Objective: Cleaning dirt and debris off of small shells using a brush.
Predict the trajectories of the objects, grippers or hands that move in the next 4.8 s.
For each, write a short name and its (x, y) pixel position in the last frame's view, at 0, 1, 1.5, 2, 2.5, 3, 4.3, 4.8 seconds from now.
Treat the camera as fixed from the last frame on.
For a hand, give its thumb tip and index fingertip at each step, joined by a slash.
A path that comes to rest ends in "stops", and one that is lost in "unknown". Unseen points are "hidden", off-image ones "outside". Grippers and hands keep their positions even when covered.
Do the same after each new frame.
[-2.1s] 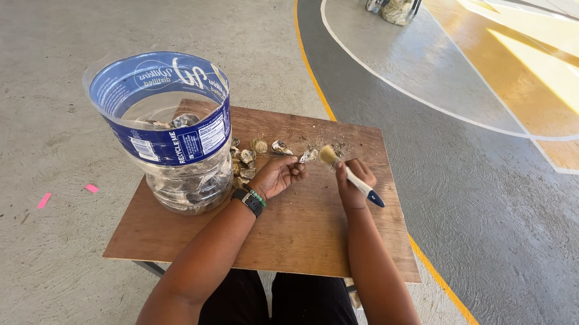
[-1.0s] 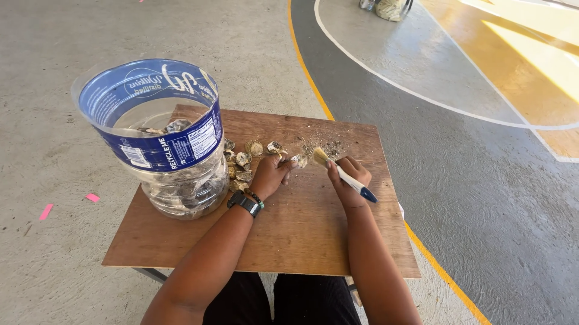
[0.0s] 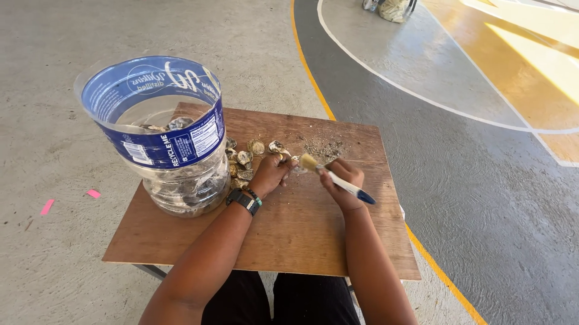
white paintbrush with blue tip: (338, 181) (347, 179) (342, 182) (339, 182) (331, 183) (331, 184) (352, 175) (352, 172)
right hand: (320, 168)/(326, 175) (331, 164)/(335, 173) (326, 168)/(331, 178) (324, 168)/(327, 177) (313, 169)/(320, 178) (312, 172)/(317, 179) (339, 160)/(341, 172) (339, 158)/(341, 170)

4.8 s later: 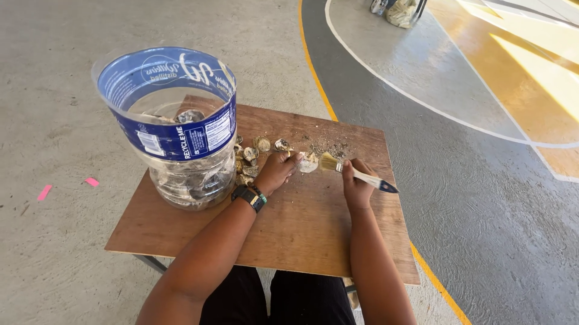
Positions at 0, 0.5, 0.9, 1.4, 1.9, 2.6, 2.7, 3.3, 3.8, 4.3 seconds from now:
left hand: (301, 155)/(299, 168) (299, 155)/(296, 169) (300, 156)/(300, 168) (305, 160)/(303, 170) (307, 163)/(307, 156) (310, 169)/(310, 163) stops

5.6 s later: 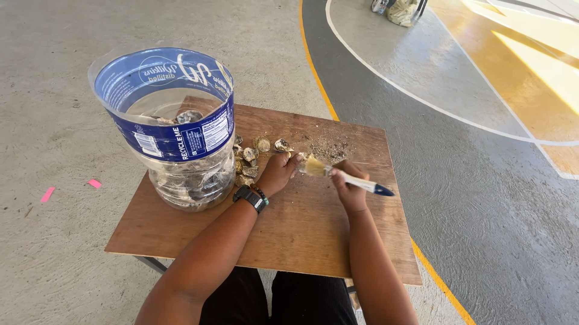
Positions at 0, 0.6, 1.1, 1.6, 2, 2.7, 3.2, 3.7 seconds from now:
white paintbrush with blue tip: (348, 179) (340, 178) (346, 174) (353, 168) (352, 171) (367, 170) (364, 171) (356, 174)
left hand: (300, 155)/(300, 168) (303, 155)/(299, 169) (304, 157)/(300, 169) (307, 167)/(308, 160) (308, 168)/(309, 160) (305, 164)/(306, 156) (307, 167)/(308, 158) (303, 162)/(303, 155)
right hand: (332, 167)/(332, 176) (322, 167)/(326, 173) (329, 163)/(335, 176) (339, 157)/(338, 169) (337, 160)/(336, 171) (357, 155)/(352, 169) (352, 157)/(348, 170) (342, 159)/(344, 173)

